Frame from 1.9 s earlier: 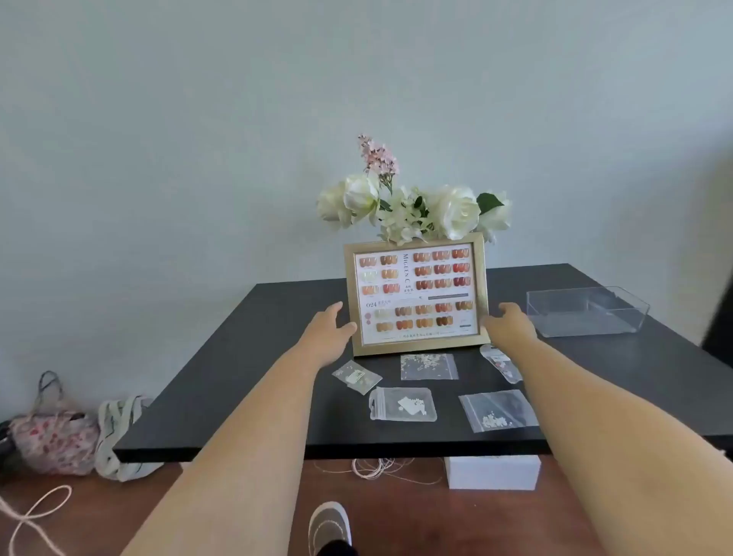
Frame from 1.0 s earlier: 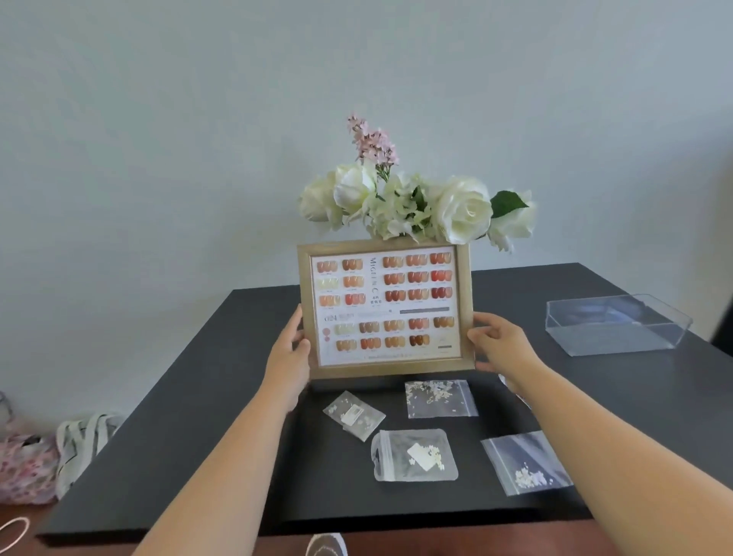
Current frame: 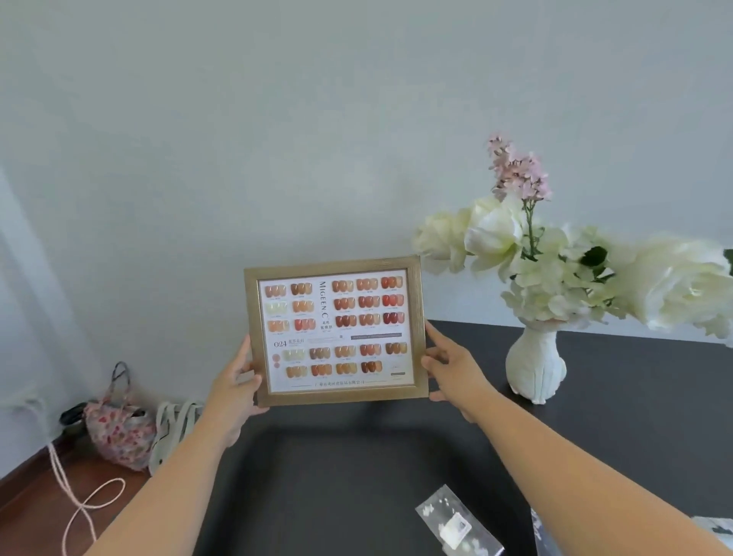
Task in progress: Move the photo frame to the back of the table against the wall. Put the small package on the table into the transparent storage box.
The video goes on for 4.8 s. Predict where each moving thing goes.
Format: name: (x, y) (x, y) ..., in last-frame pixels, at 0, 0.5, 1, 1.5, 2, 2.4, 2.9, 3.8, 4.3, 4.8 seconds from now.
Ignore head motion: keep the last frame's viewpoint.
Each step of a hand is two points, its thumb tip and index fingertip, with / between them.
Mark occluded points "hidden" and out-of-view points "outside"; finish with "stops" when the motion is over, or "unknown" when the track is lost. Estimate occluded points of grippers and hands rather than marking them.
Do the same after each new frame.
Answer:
wooden photo frame with nail color chart: (337, 331) (346, 293) (375, 282) (378, 291) stops
small clear packet with white label: (457, 526) (457, 526) (457, 526) (457, 526) (457, 526) (457, 526) (457, 526) (425, 508) (449, 471) (615, 446)
clear zip bag of scattered sequins: (543, 536) (543, 536) (543, 536) (543, 536) (543, 536) (543, 536) (543, 536) (581, 534) (597, 521) outside
left hand: (274, 360)/(255, 327) (298, 312)/(288, 287) (323, 298)/(316, 274) (322, 316)/(318, 289) (329, 340)/(307, 317) (351, 355)/(337, 330) (422, 414)/(423, 392) (485, 549)/(442, 505) (461, 471)/(470, 469) (628, 441)/(666, 443)
right hand: (421, 359)/(424, 319) (412, 318)/(417, 288) (432, 309)/(439, 287) (437, 321)/(444, 294) (440, 343)/(446, 323) (444, 364)/(437, 350) (500, 422)/(489, 408) outside/(601, 503) outside/(611, 501) outside

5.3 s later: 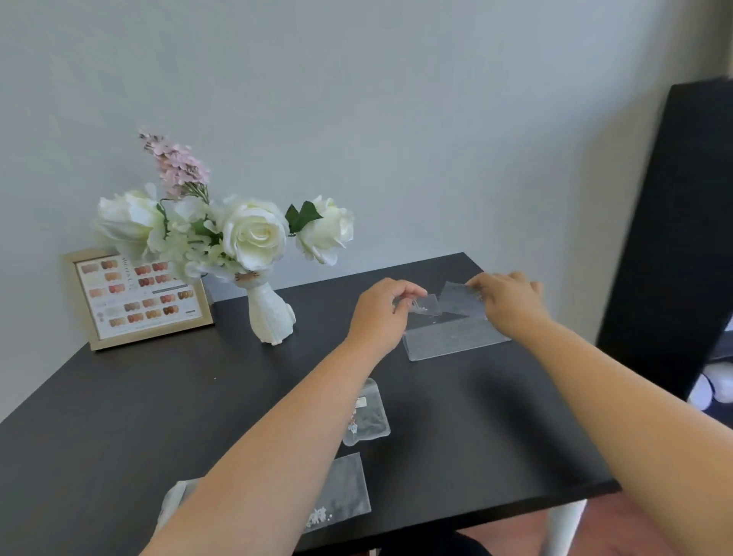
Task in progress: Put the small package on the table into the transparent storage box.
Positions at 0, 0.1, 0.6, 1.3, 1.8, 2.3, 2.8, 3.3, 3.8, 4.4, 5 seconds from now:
small clear packet with white label: (423, 305) (421, 314) (431, 332) (427, 342) (427, 342) (427, 342) (427, 342) hidden hidden hidden hidden
clear zip bag of scattered sequins: (460, 299) (456, 312) (466, 333) (466, 333) (466, 333) (466, 333) (466, 333) hidden hidden hidden hidden
rounded clear pouch of colorful gems: (366, 413) (366, 413) (366, 413) (356, 411) (360, 394) (447, 310) (467, 316) (466, 333) (466, 333) hidden hidden
clear zip bag of white beads: (338, 493) (338, 493) (338, 493) (338, 493) (309, 479) (361, 382) (433, 305) (443, 316) (434, 334) hidden hidden
rounded zip pouch of white flower charms: (178, 500) (178, 500) (178, 500) (178, 500) (178, 500) (178, 500) (178, 500) (178, 500) (178, 500) (178, 500) (146, 546)
left hand: (406, 299)/(425, 295) (409, 303)/(429, 300) (417, 311)/(431, 309) (325, 472)/(323, 446) (316, 523)/(302, 457) (336, 390)/(356, 375) (410, 303)/(424, 290) (419, 301)/(440, 305) (395, 328)/(388, 301) (222, 446)/(228, 452) outside/(170, 512)
right hand: (497, 290)/(466, 285) (480, 294)/(454, 298) (491, 304)/(473, 287) (360, 405)/(363, 377) (369, 410)/(358, 361) (482, 318)/(457, 305) (498, 307)/(484, 303) (497, 310)/(482, 301) (492, 312)/(478, 301) (450, 351)/(436, 325) (451, 352)/(438, 324)

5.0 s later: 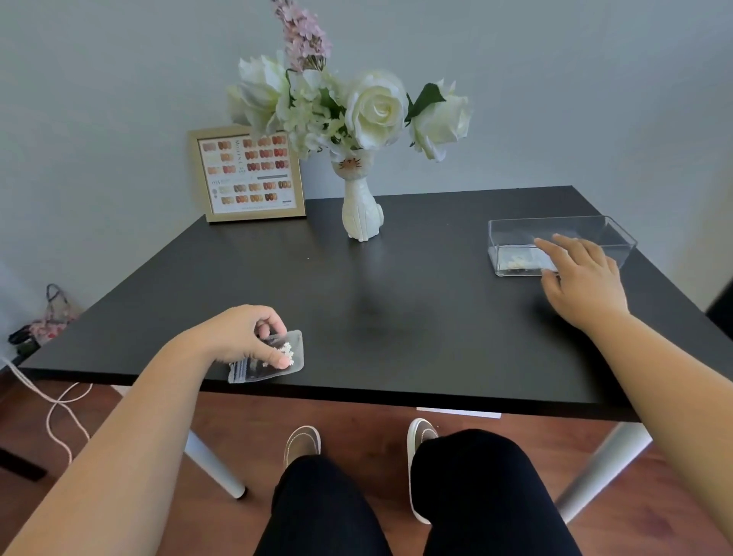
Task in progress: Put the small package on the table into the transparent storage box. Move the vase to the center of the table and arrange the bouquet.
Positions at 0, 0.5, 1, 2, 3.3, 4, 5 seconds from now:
rounded zip pouch of white flower charms: (267, 357) (382, 314) (505, 230) (545, 265) stops
white ceramic vase: (361, 207) (361, 207) (361, 207) (361, 207) (361, 207) (358, 210) (367, 193)
bouquet of white and pink flowers: (339, 107) (339, 107) (339, 107) (339, 107) (339, 107) (339, 114) (365, 113)
left hand: (289, 368)/(282, 341) (392, 300)/(401, 294) (522, 217)/(514, 208) (551, 223)/(549, 222) (352, 283)/(351, 267) (350, 223)/(344, 204) (359, 204)/(353, 186)
right hand: (551, 272)/(543, 243) (554, 272)/(544, 243) (580, 268)/(583, 235) (597, 265)/(622, 237) (434, 277)/(424, 280) (366, 214)/(370, 199) (374, 196)/(382, 185)

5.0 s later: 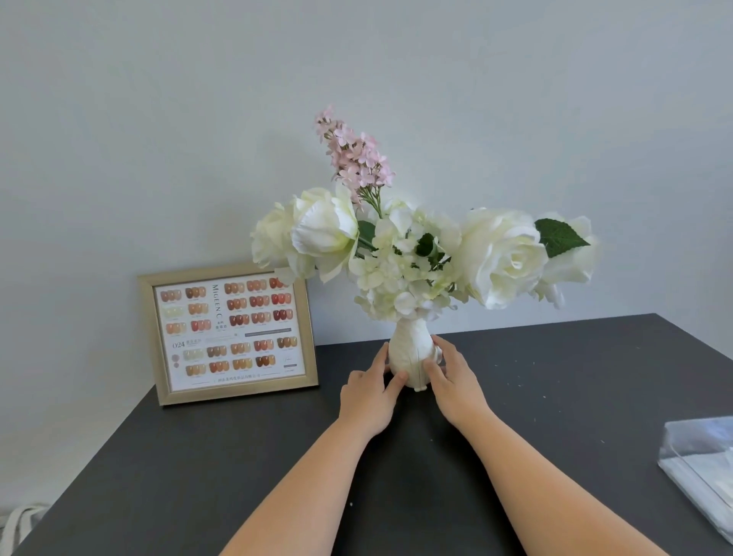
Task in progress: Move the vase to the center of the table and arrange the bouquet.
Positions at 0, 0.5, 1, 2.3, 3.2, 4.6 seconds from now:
bouquet of white and pink flowers: (416, 252) (408, 246) (408, 244) (405, 245) (388, 237) (401, 245)
left hand: (404, 369)/(387, 338) (401, 362)/(388, 336) (343, 282)/(289, 252) (324, 206)/(327, 210) (330, 211)/(322, 200) (381, 239)/(376, 198)
right hand: (427, 358)/(430, 335) (423, 353)/(430, 329) (488, 311)/(556, 281) (423, 213)/(413, 205) (427, 218)/(432, 210) (426, 194)/(408, 184)

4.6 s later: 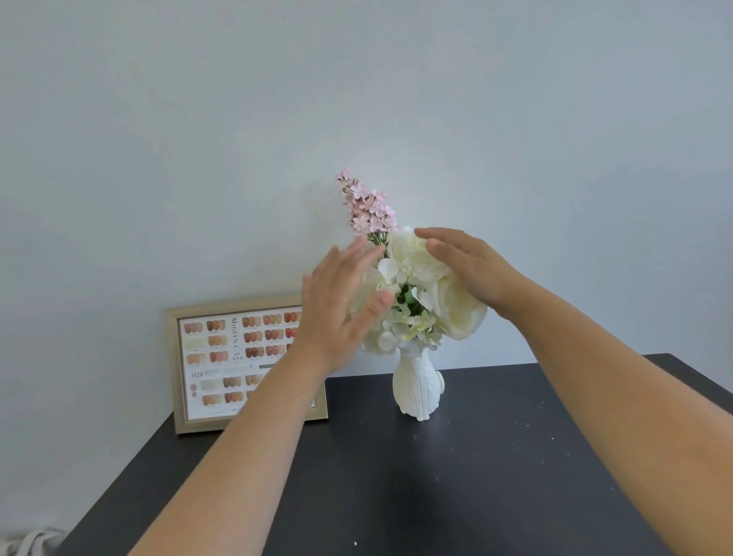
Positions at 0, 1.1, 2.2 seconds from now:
left hand: (387, 284)/(383, 245) (395, 299)/(339, 250) (382, 272)/(334, 240)
right hand: (429, 241)/(414, 231) (370, 244)/(381, 234) (444, 246)/(432, 236)

